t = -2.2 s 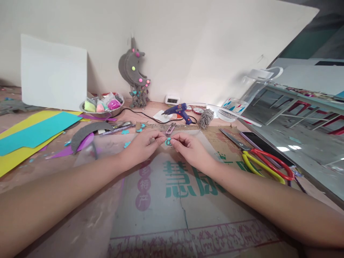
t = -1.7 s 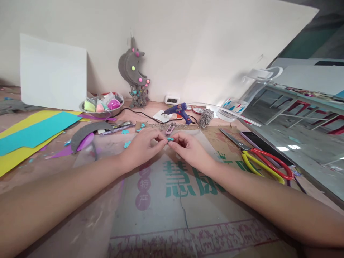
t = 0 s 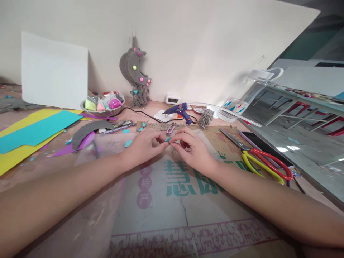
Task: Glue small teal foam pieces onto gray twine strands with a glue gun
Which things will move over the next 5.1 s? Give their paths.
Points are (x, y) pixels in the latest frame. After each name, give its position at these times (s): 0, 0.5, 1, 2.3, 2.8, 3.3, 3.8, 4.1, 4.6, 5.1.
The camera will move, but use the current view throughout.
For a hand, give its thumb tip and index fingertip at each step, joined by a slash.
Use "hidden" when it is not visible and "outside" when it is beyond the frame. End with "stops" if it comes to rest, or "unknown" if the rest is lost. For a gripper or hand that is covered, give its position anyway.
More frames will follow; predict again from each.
blue hot glue gun: (178, 110) (178, 110) (178, 109) (196, 141) (194, 142) stops
right hand: (174, 143)/(171, 143) (188, 124)/(191, 119) (178, 118)/(182, 114) (188, 148)/(192, 149) stops

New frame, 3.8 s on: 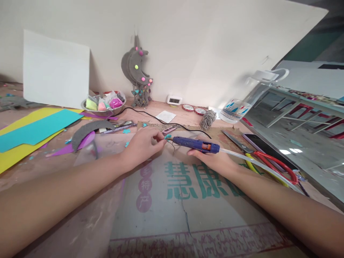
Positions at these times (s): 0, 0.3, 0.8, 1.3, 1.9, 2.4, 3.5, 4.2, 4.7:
blue hot glue gun: (196, 144) (196, 144) (195, 144) (196, 144) (196, 143) (197, 142) (197, 142) (198, 141) (199, 113)
right hand: (187, 150)/(192, 149) (187, 150)/(191, 150) (187, 150)/(191, 150) (187, 150)/(193, 150) (188, 149)/(191, 148) (188, 148)/(191, 147) (189, 147)/(190, 144) (190, 147)/(193, 145) (194, 118)/(192, 123)

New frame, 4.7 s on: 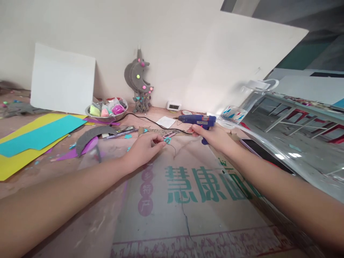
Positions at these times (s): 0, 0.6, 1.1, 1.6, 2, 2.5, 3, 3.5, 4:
blue hot glue gun: (197, 120) (177, 116) stops
right hand: (193, 125)/(191, 129) (180, 123)/(182, 120) (175, 140)/(171, 141) (173, 143)/(174, 148) (173, 144)/(173, 150) (181, 134)/(177, 135) (179, 138)/(176, 142) (176, 142)/(175, 143) (180, 137)/(179, 147)

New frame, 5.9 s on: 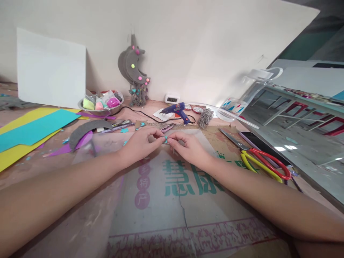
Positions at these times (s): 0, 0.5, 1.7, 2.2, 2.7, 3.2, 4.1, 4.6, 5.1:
small teal foam piece on gray twine: (166, 140) (166, 137) (177, 126) (169, 135) (167, 140) stops
left hand: (164, 138)/(164, 143) (155, 125)/(157, 125) (168, 145)/(164, 156) (162, 131)/(166, 133) (166, 137)/(167, 140) (143, 122)/(145, 131) (163, 137)/(166, 141) (165, 138)/(164, 143) (162, 142)/(162, 145)
right hand: (169, 140)/(168, 146) (170, 137)/(171, 143) (180, 126)/(181, 132) (174, 134)/(174, 139) (171, 139)/(171, 144) stops

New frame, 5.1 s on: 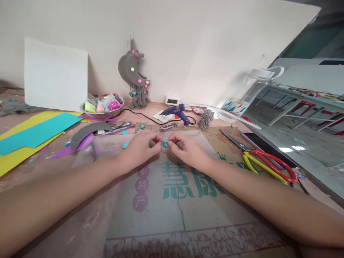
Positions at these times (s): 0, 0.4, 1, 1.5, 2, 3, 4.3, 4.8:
left hand: (161, 143)/(161, 147) (150, 131)/(153, 135) (157, 134)/(163, 135) (152, 134)/(157, 140) (158, 136)/(162, 136) (155, 137)/(161, 137) (153, 127)/(151, 136) (148, 123)/(148, 135)

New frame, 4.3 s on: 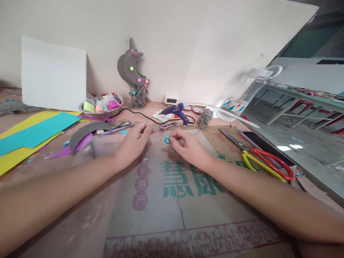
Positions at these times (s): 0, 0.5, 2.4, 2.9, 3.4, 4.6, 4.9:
blue hot glue gun: (174, 109) (174, 109) (174, 109) (174, 109) (178, 99) (191, 139) (189, 140)
small teal foam piece on gray twine: (167, 140) (167, 139) (162, 134) (163, 135) (162, 134) stops
left hand: (152, 126)/(151, 135) (147, 123)/(147, 134) (159, 134)/(160, 138) (159, 135)/(160, 139) (159, 134)/(159, 139) stops
right hand: (171, 140)/(172, 143) (171, 137)/(171, 141) (189, 119)/(187, 116) (173, 117)/(176, 114) (175, 107)/(174, 106) (184, 146)/(188, 147) (182, 147)/(188, 148)

